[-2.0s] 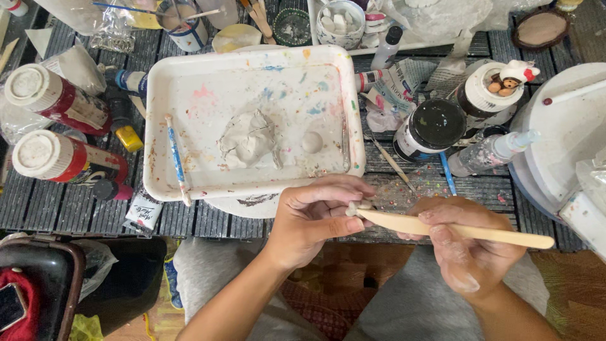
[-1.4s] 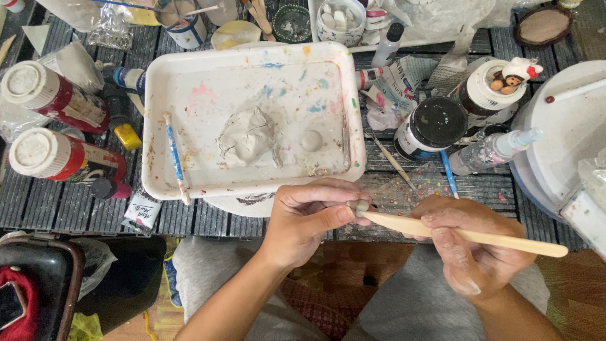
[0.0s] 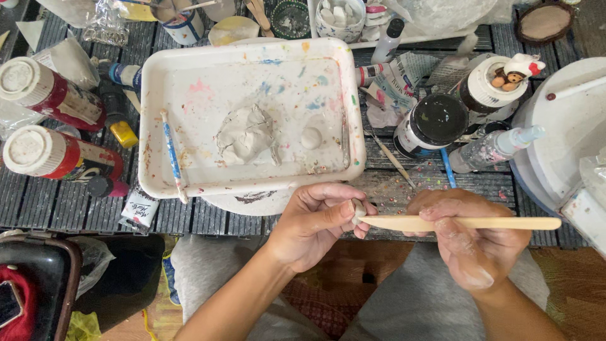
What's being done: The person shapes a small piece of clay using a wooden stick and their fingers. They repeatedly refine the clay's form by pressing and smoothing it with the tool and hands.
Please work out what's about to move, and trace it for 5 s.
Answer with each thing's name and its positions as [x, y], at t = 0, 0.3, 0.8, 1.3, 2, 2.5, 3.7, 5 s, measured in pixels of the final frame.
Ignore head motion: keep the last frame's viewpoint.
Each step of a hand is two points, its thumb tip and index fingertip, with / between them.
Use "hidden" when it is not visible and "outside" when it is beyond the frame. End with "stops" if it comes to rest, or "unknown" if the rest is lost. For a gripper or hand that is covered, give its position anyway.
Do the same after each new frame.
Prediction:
wooden sculpting stick: [459, 224] [458, 221] [469, 246] [455, 233] [462, 220] [472, 228] [477, 235] [465, 226]
small clay figure piece: [358, 212] [357, 209] [359, 213] [353, 220] [355, 220] [366, 216] [364, 215] [367, 229]
left hand: [346, 207]/[358, 195] [346, 206]/[357, 193] [344, 205]/[358, 198] [341, 213]/[353, 205] [343, 213]/[354, 202] [350, 216]/[355, 204] [352, 217]/[354, 206] [363, 245]/[356, 216]
right hand: [445, 224]/[434, 216] [443, 218]/[434, 210] [449, 256]/[439, 233] [440, 235]/[431, 226] [461, 221]/[444, 216] [456, 229]/[448, 213] [458, 233]/[451, 217] [464, 228]/[446, 223]

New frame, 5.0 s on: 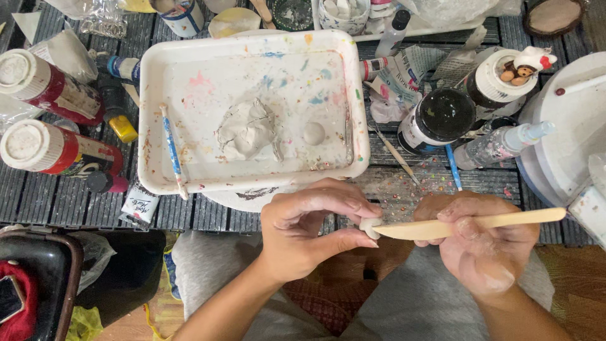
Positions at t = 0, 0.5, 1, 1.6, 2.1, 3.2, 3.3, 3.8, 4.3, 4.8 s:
wooden sculpting stick: [470, 224] [456, 204] [450, 187] [452, 189] [452, 190] [470, 234] [469, 235] [468, 231] [457, 207] [476, 215]
small clay figure piece: [371, 226] [377, 206] [378, 197] [375, 200] [373, 202] [375, 211] [375, 212] [375, 210] [377, 205] [381, 214]
left hand: [366, 243]/[359, 213] [373, 221]/[370, 206] [372, 214]/[380, 195] [364, 211]/[365, 196] [370, 222]/[374, 187] [364, 219]/[368, 202] [365, 220]/[370, 203] [364, 215]/[369, 203] [369, 215]/[372, 198] [370, 225]/[373, 206]
right hand: [469, 226]/[451, 220] [434, 201]/[427, 218] [396, 205]/[442, 208] [397, 205]/[441, 211] [395, 204]/[441, 212] [390, 221]/[448, 240] [389, 223]/[448, 243] [393, 220]/[449, 241] [394, 216]/[447, 224] [409, 220]/[459, 233]

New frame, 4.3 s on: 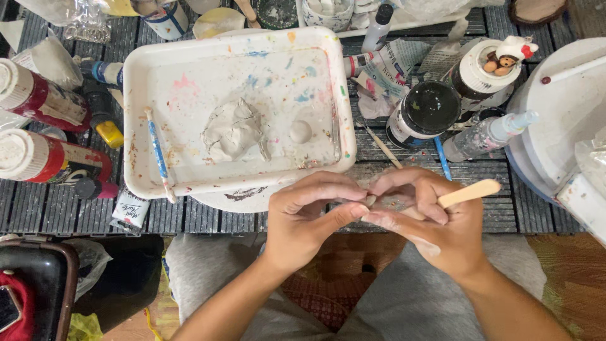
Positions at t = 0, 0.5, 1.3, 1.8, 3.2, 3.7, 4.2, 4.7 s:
wooden sculpting stick: [447, 200] [466, 207] [466, 214] [460, 236] [451, 199] [449, 198] [448, 196] [438, 193]
small clay figure piece: [367, 201] [371, 210] [369, 214] [367, 218] [370, 221] [365, 211] [368, 207] [373, 212]
left hand: [360, 211]/[362, 194] [360, 221]/[362, 202] [357, 220]/[359, 207] [356, 223]/[356, 211] [363, 233]/[365, 192] [362, 223]/[358, 203] stops
right hand: [385, 212]/[437, 218] [400, 214]/[450, 226] [395, 219]/[444, 230] [386, 225]/[437, 242] [392, 222]/[444, 224] [390, 217]/[444, 220] [388, 211]/[435, 219] [393, 210]/[434, 216]

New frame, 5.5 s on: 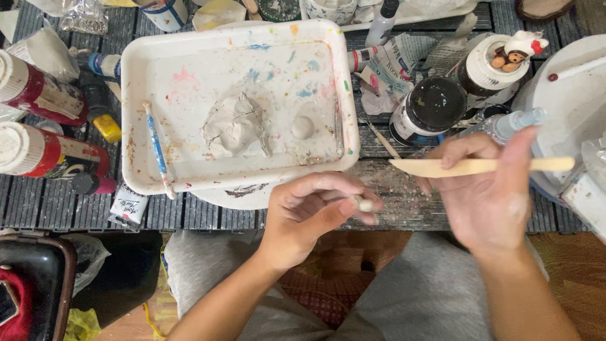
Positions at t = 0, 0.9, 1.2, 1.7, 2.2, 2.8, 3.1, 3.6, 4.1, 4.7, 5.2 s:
wooden sculpting stick: [481, 166] [456, 234] [435, 260] [435, 218] [436, 206] [451, 221] [451, 228] [480, 232] [462, 227] [457, 246] [450, 219]
small clay figure piece: [364, 204] [361, 222] [354, 219] [352, 216] [351, 217] [353, 209] [353, 213] [348, 198] [352, 192] [361, 215] [355, 211]
left hand: [348, 205]/[359, 192] [347, 223]/[358, 206] [343, 223]/[353, 206] [341, 222]/[355, 196] [341, 228]/[350, 200] [339, 216]/[363, 196] [338, 219]/[360, 199] [332, 202]/[355, 187] [331, 186]/[354, 183] [349, 210]/[366, 210] [344, 209]/[361, 206]
right hand: [527, 129]/[448, 171] [418, 236]/[413, 217] [394, 246]/[404, 225] [402, 228]/[394, 215] [422, 215]/[402, 206] [426, 222]/[414, 210] [426, 228]/[412, 219] [467, 233]/[435, 227] [414, 223]/[419, 204] [405, 242]/[412, 220] [407, 218]/[405, 205]

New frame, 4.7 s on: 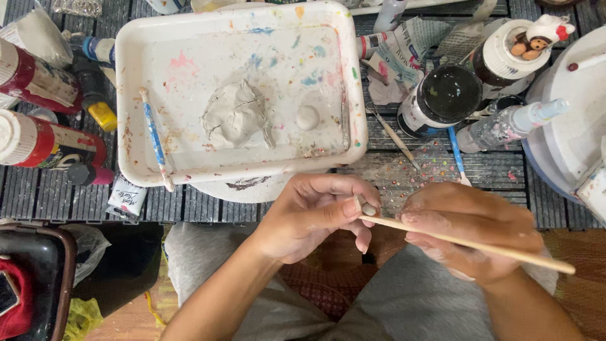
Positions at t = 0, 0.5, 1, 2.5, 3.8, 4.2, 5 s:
wooden sculpting stick: [467, 243] [459, 215] [472, 244] [483, 243] [481, 221] [454, 202] [480, 204]
small clay figure piece: [366, 209] [360, 206] [360, 211] [362, 215] [366, 217] [362, 213] [373, 199]
left hand: [354, 204]/[371, 204] [349, 203]/[367, 200] [347, 206]/[366, 201] [353, 219]/[362, 202] [356, 219]/[372, 202] [355, 216]/[368, 199] [362, 217]/[374, 185]
right hand: [412, 238]/[420, 216] [414, 213]/[412, 199] [417, 233]/[424, 212] [421, 233]/[427, 213] [445, 229]/[438, 210] [430, 210]/[417, 198] [427, 201]/[423, 187]

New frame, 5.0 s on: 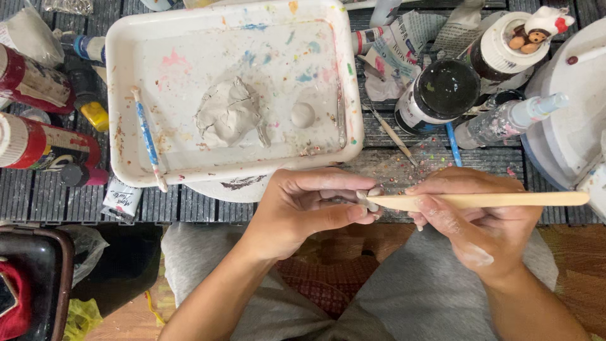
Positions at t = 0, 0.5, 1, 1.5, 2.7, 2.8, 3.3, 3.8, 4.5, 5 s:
wooden sculpting stick: [478, 201] [492, 238] [480, 247] [493, 246] [474, 278] [468, 275] [445, 283] [501, 264] [467, 255] [456, 233]
small clay figure piece: [370, 197] [370, 192] [365, 196] [371, 194] [379, 209] [380, 211] [381, 223] [388, 229] [373, 203] [366, 187]
left hand: [359, 215]/[371, 183] [357, 205]/[366, 182] [352, 207]/[362, 185] [360, 207]/[366, 175] [368, 214]/[362, 194] [368, 217]/[364, 196] [369, 232]/[362, 214] [371, 237]/[370, 225] [370, 214]/[368, 197] [362, 201]/[359, 178]
right hand: [425, 198]/[420, 184] [431, 214]/[441, 197] [410, 222]/[422, 203] [431, 229]/[444, 206] [419, 242]/[433, 230] [418, 241]/[432, 228] [413, 250]/[420, 244] [473, 248]/[471, 225] [437, 247]/[422, 212] [426, 225]/[412, 197]

